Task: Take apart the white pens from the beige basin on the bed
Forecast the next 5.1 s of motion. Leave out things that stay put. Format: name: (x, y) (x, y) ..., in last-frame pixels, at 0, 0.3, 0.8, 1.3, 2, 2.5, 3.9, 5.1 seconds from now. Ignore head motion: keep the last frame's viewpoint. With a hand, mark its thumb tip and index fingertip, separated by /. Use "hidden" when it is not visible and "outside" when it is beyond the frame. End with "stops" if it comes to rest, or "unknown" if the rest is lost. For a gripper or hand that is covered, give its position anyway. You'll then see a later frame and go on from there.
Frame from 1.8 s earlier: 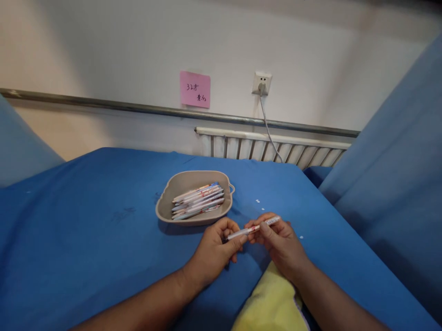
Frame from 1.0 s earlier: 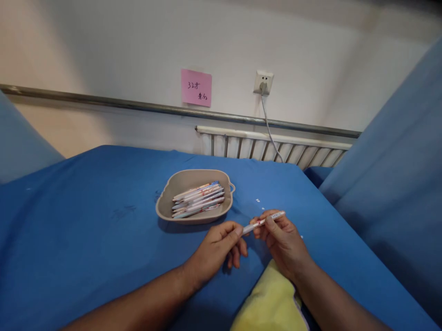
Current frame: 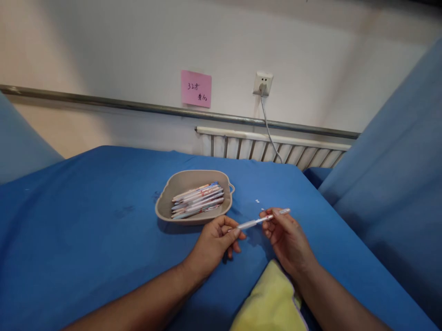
white pen with red markings: (258, 222) (261, 219) (265, 223) (270, 221) (262, 226) (259, 228) hidden hidden
small white plastic bits: (259, 203) (259, 203) (259, 203) (259, 203) (259, 203) (259, 203) (259, 203) (263, 213)
left hand: (244, 230)/(237, 230) (242, 229)/(236, 226) (245, 235)/(242, 232) (245, 234)/(246, 242) (249, 233)/(246, 245) (251, 239)/(248, 242) (206, 196)/(200, 199) (263, 204)/(265, 198)
right hand: (275, 210)/(271, 212) (279, 208)/(279, 210) (259, 222)/(257, 222) (261, 222)/(259, 224) (266, 220)/(251, 224) (264, 219)/(264, 222) (230, 268)/(231, 263) (275, 230)/(275, 219)

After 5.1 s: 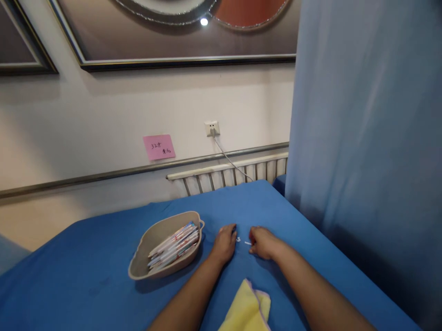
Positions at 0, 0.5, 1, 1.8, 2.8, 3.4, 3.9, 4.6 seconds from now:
small white plastic bits: (240, 240) hidden hidden (213, 252) (220, 256) (212, 261) (214, 270) (207, 285)
left hand: (236, 232)/(239, 225) (250, 244)/(246, 235) (241, 236)/(240, 238) (216, 244)/(217, 245) (220, 248)/(220, 242) (214, 251)/(213, 247) (214, 259)/(214, 252) (212, 270)/(208, 266)
right hand: (251, 254)/(249, 242) (253, 224)/(253, 223) (249, 233)/(247, 231) (227, 247)/(223, 245) (229, 239)/(229, 236) (228, 242)/(225, 242) (224, 263)/(222, 264) (213, 267)/(208, 270)

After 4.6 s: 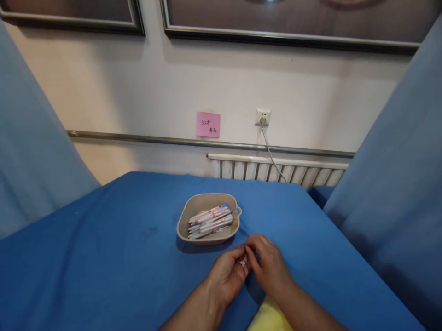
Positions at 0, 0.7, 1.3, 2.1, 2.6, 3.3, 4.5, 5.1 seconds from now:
small white plastic bits: (243, 262) hidden hidden (209, 235) stops
left hand: (248, 251)/(246, 245) (222, 236)/(220, 241) (224, 223)/(227, 223) (262, 264)/(258, 265) (263, 266)/(258, 266) (260, 260)/(256, 253) (224, 181)/(191, 155) (228, 184)/(198, 156)
right hand: (253, 248)/(247, 249) (258, 243)/(255, 245) (261, 238)/(258, 237) (261, 246)/(258, 249) (262, 248)/(258, 249) (276, 227)/(268, 212) (305, 185)/(335, 158) (301, 186)/(327, 158)

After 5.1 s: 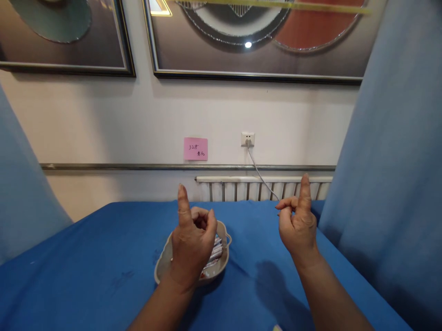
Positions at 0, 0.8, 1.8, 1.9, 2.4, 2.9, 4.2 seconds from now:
beige plastic basin: (193, 254) (193, 254) (180, 258) (179, 258) (153, 263) hidden (162, 253)
right hand: (289, 210)/(307, 179) (283, 212)/(293, 181) (239, 255)/(234, 252) (239, 256)/(234, 253) (239, 261)/(234, 258) (238, 258)/(232, 256) (249, 256)/(248, 264)

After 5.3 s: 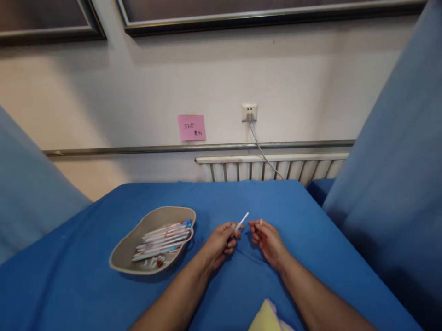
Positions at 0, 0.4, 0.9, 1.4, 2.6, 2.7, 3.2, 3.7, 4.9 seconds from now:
pale pen grip section: (236, 229) (245, 228) (242, 230) (244, 228) (250, 226) (251, 227) (251, 226) (249, 227) (243, 226)
thin white ink refill: (243, 220) (250, 224) (248, 226) (249, 225) (258, 218) stops
left hand: (238, 224)/(242, 229) (244, 222)/(248, 228) (236, 220)/(246, 226) (240, 222)/(246, 226) (247, 230)/(250, 226) (247, 229)/(250, 227) (247, 226)/(247, 232) (245, 224)/(244, 236) (239, 217)/(241, 228)
right hand: (256, 222)/(251, 225) (254, 219)/(255, 225) (255, 220)/(258, 228) (256, 219)/(259, 227) (253, 223)/(256, 229) (254, 222)/(257, 230) (255, 220)/(260, 228) (253, 221)/(258, 229) (246, 227)/(248, 233)

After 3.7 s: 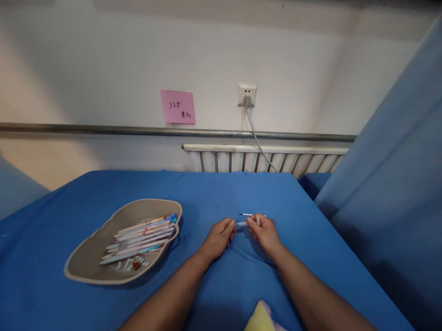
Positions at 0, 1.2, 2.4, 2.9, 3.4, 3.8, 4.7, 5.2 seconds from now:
white pen upper barrel: (258, 220) (250, 226) (249, 227) (247, 231) (244, 233) (246, 231) (243, 233) (248, 226)
pale pen grip section: (242, 224) (236, 224) (236, 228) (236, 232) hidden hidden (233, 229) (233, 226)
left hand: (237, 221)/(236, 234) (231, 215)/(232, 225) (233, 218)/(235, 219) (235, 220)/(231, 228) (240, 224)/(232, 229) (240, 227)/(240, 227) (233, 218)/(233, 222) (227, 214)/(228, 218)
right hand: (247, 218)/(251, 226) (240, 226)/(240, 231) (241, 230)/(236, 236) (238, 234)/(237, 240) (233, 237)/(237, 240) (235, 234)/(239, 238) (236, 233)/(232, 240) (243, 225)/(236, 230)

